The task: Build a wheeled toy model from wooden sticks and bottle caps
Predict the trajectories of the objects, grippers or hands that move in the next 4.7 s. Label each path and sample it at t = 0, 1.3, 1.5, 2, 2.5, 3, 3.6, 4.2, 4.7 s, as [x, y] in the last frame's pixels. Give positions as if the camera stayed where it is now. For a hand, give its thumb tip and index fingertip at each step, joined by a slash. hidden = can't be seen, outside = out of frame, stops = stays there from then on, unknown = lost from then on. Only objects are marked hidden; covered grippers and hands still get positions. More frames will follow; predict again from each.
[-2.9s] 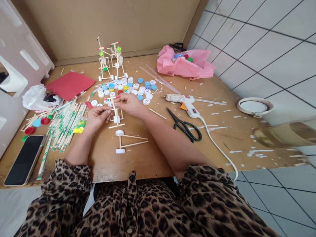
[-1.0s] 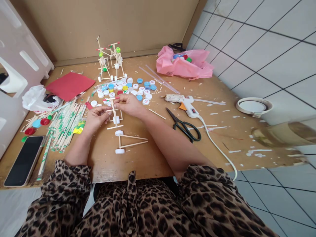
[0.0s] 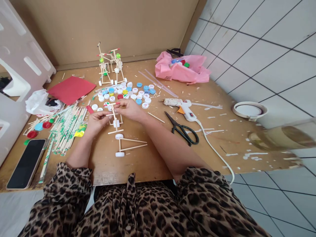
right hand: [112, 111]/[111, 111] [112, 110]/[110, 111] [113, 110]/[110, 111] [113, 112]/[109, 111] [117, 117]/[117, 120] [116, 117]/[117, 119] [118, 116]/[119, 118] [121, 116]/[122, 118] [122, 115]/[123, 117]

